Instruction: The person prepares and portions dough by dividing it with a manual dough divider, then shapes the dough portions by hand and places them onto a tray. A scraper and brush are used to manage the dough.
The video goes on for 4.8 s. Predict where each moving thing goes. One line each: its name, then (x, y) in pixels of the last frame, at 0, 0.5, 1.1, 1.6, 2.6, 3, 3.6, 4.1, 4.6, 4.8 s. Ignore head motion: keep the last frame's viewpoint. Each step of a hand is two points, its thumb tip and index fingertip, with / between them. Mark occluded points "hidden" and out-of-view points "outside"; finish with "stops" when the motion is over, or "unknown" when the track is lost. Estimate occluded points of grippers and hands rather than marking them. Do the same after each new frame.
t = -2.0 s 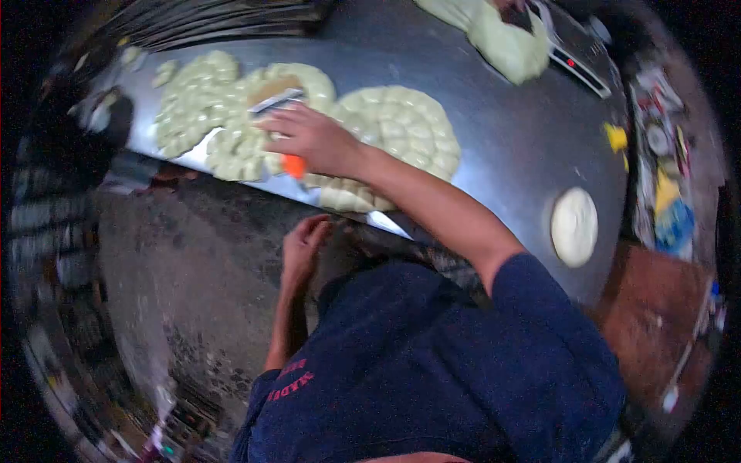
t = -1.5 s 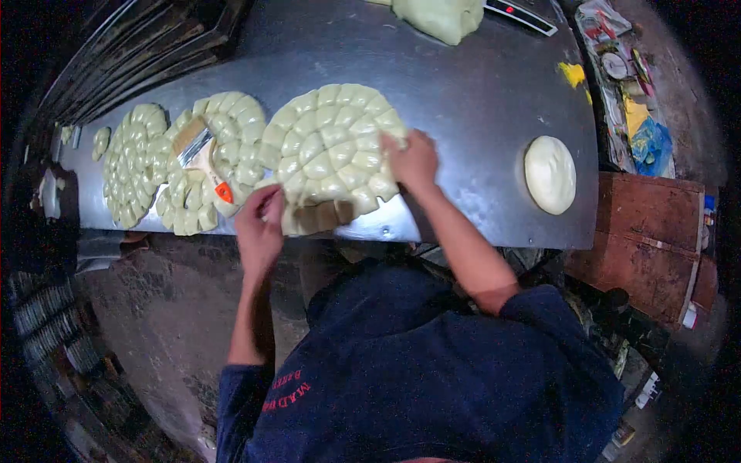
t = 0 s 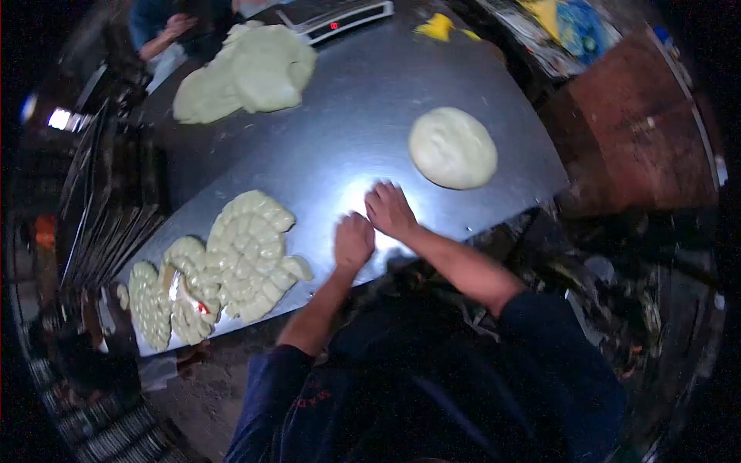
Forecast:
large round dough lump: (453, 148) (453, 148) (453, 148) (453, 148) (453, 148) (467, 169) (513, 148) stops
small dough ball: hidden hidden (345, 247) (339, 287) (187, 195) stops
small dough ball: hidden hidden (390, 200) (396, 241) (194, 176) stops
small dough ball: hidden hidden hidden hidden hidden hidden hidden hidden (347, 185) (289, 247)
small dough ball: hidden hidden hidden hidden hidden hidden hidden hidden (327, 213) (450, 209)
left hand: (365, 232)/(361, 232) (345, 240)/(338, 235) (353, 254)/(347, 250) (325, 295)/(324, 285) (313, 151)/(317, 146) (468, 142)/(461, 138) (398, 222)/(397, 214) (261, 232)/(247, 219) (299, 182)/(321, 213) (286, 228)/(289, 243)
right hand: (377, 210)/(378, 206) (407, 205)/(409, 202) (376, 216)/(380, 215) (364, 245)/(363, 238) (494, 148)/(500, 146) (494, 154)/(490, 141) (519, 146)/(527, 133) (255, 221)/(263, 210) (331, 229)/(310, 182) (439, 210)/(437, 195)

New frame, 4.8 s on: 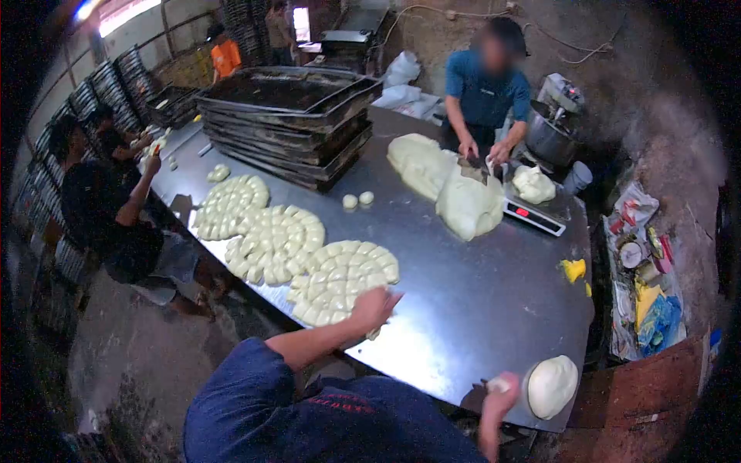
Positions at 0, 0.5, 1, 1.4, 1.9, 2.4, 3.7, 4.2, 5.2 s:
small dough ball: (380, 313) (393, 361) (431, 351) (429, 353) (397, 359) (420, 379) (353, 178) stops
small dough ball: (498, 385) (469, 387) (470, 353) (479, 353) (474, 384) (452, 362) hidden (384, 203) (384, 203)
small dough ball: hidden hidden hidden hidden hidden hidden hidden (379, 324) (413, 352)
left hand: (410, 303)/(395, 312) (421, 364)/(414, 353) (447, 363)/(443, 355) (442, 370)/(441, 364) (429, 371)/(427, 364) (419, 394)/(425, 387) (353, 304)/(356, 299) (395, 326)/(388, 318) (423, 352)/(420, 348)
right hand: (491, 381)/(499, 372) (474, 373)/(477, 373) (470, 350)/(474, 350) (475, 350)/(479, 349) (479, 369)/(483, 368) (453, 360)/(457, 359) (353, 335)/(353, 323) (453, 373)/(468, 345) (459, 357)/(462, 347)

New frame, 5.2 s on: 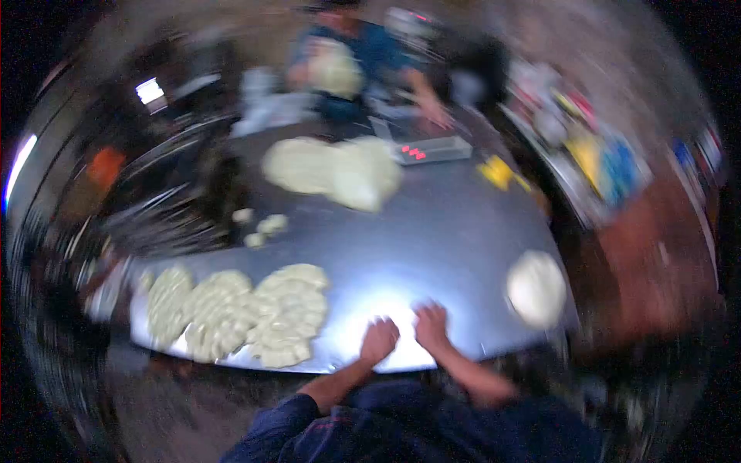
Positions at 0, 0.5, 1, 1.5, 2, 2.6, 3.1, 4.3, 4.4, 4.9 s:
small dough ball: (279, 221) (279, 221) (279, 221) (279, 221) (281, 219) hidden hidden hidden hidden (276, 204)
small dough ball: (381, 337) (354, 329) (361, 369) (348, 367) (254, 223) hidden hidden hidden hidden (259, 213)
small dough ball: (430, 323) (434, 305) (426, 339) (372, 333) (274, 197) stops
small dough ball: hidden hidden hidden hidden hidden hidden hidden (361, 346) (372, 325) (357, 314)
small dough ball: hidden hidden hidden hidden hidden hidden hidden (428, 330) (431, 305) (461, 296)
left hand: (390, 332)/(385, 330) (372, 331)/(369, 329) (366, 361)/(361, 360) (333, 367)/(332, 355) (237, 236)/(231, 228) (219, 324)/(222, 322) (322, 285)/(325, 273) (389, 340)/(377, 336) (401, 323)/(394, 320) (377, 306)/(372, 304)
right hand: (425, 317)/(422, 308) (423, 309)/(423, 305) (410, 333)/(413, 331) (362, 331)/(361, 323) (276, 212)/(286, 202) (279, 210)/(285, 201) (319, 291)/(312, 278) (415, 332)/(419, 318) (425, 308)/(425, 299) (451, 291)/(450, 285)

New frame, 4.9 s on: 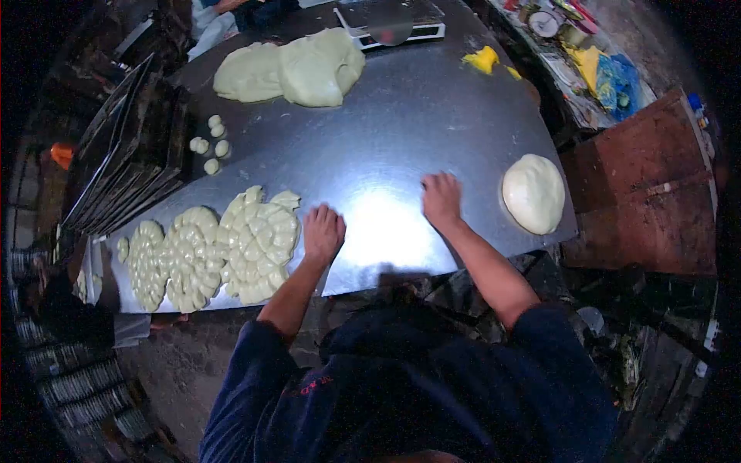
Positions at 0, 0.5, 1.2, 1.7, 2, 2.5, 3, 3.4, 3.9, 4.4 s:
small dough ball: (325, 227) (338, 267) (334, 272) (328, 259) (216, 166) (213, 165) stops
small dough ball: (439, 194) (423, 237) (406, 243) (341, 235) (239, 154) stops
small dough ball: hidden hidden hidden hidden hidden (367, 179) (402, 197) (381, 203) (399, 224) (379, 247)
small dough ball: hidden hidden hidden hidden hidden (223, 280) (224, 284) (184, 349) (268, 295) (269, 296)
left hand: (341, 219)/(335, 218) (342, 263)/(335, 261) (337, 271)/(333, 271) (299, 269)/(294, 258) (183, 193)/(175, 186) (224, 269)/(220, 280) (232, 281)/(225, 274) (181, 336)/(185, 348) (277, 293)/(264, 290) (274, 303)/(271, 292)
right hand: (426, 190)/(424, 184) (410, 233)/(414, 231) (389, 240)/(393, 237) (325, 237)/(328, 230) (247, 164)/(253, 149) (316, 193)/(320, 194) (372, 208)/(369, 200) (354, 209)/(353, 205) (367, 231)/(369, 230) (344, 258)/(343, 249)

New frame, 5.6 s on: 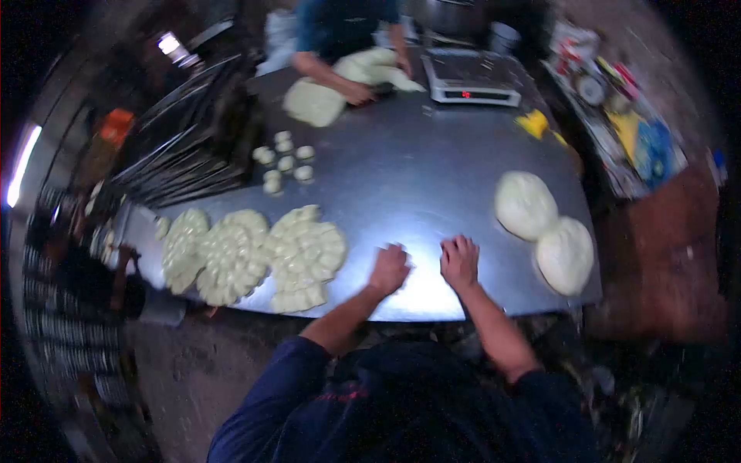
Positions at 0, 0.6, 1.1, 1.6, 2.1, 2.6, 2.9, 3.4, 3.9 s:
small dough ball: (393, 265) (355, 291) (372, 313) (381, 312) (349, 309) (303, 245) (305, 218) (309, 177) (314, 140)
small dough ball: (457, 258) (473, 281) (439, 302) (427, 280) (362, 213) hidden hidden hidden (307, 152)
small dough ball: hidden hidden hidden hidden hidden hidden hidden (237, 377) (282, 272)
left hand: (407, 269)/(402, 264) (375, 288)/(369, 285) (390, 310)/(385, 308) (388, 325)/(387, 314) (329, 316)/(326, 295) (250, 274)/(237, 257) (276, 291)/(272, 301) (254, 374)/(255, 370) (296, 257)/(293, 263)
right hand: (446, 253)/(444, 246) (465, 275)/(467, 274) (427, 298)/(431, 296) (411, 281)/(412, 278) (321, 227)/(323, 204) (257, 256)/(243, 242) (287, 164)/(289, 148) (308, 308)/(286, 293) (456, 243)/(461, 252)

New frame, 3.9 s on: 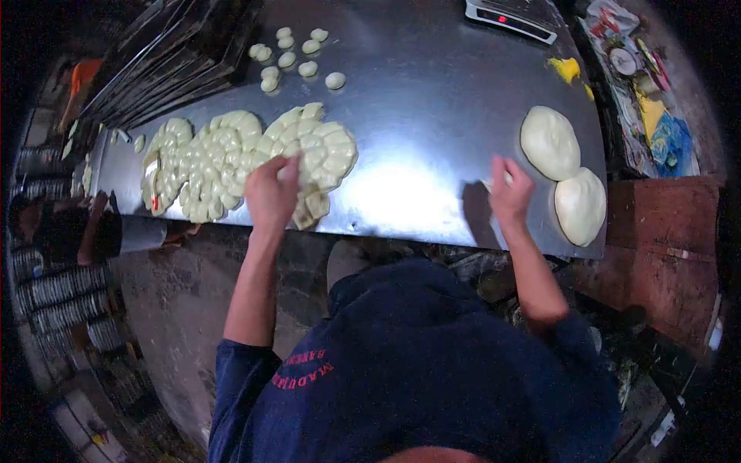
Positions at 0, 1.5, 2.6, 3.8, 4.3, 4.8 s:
small dough ball: (281, 176) (380, 192) (285, 174) (303, 25) stops
small dough ball: (498, 183) (451, 179) (338, 56) stops
small dough ball: hidden hidden hidden (432, 195) (545, 194) (506, 197)
small dough ball: hidden hidden hidden hidden (331, 142) (370, 196)
left hand: (301, 156)/(295, 165) (406, 196)/(400, 196) (254, 157)/(237, 143) (374, 180)/(370, 156) (370, 133)/(357, 158) (392, 192)/(387, 187)
right hand: (491, 160)/(493, 171) (447, 175)/(451, 175) (265, 168)/(243, 149) (419, 188)/(423, 181) (552, 192)/(547, 170) (495, 184)/(499, 183)

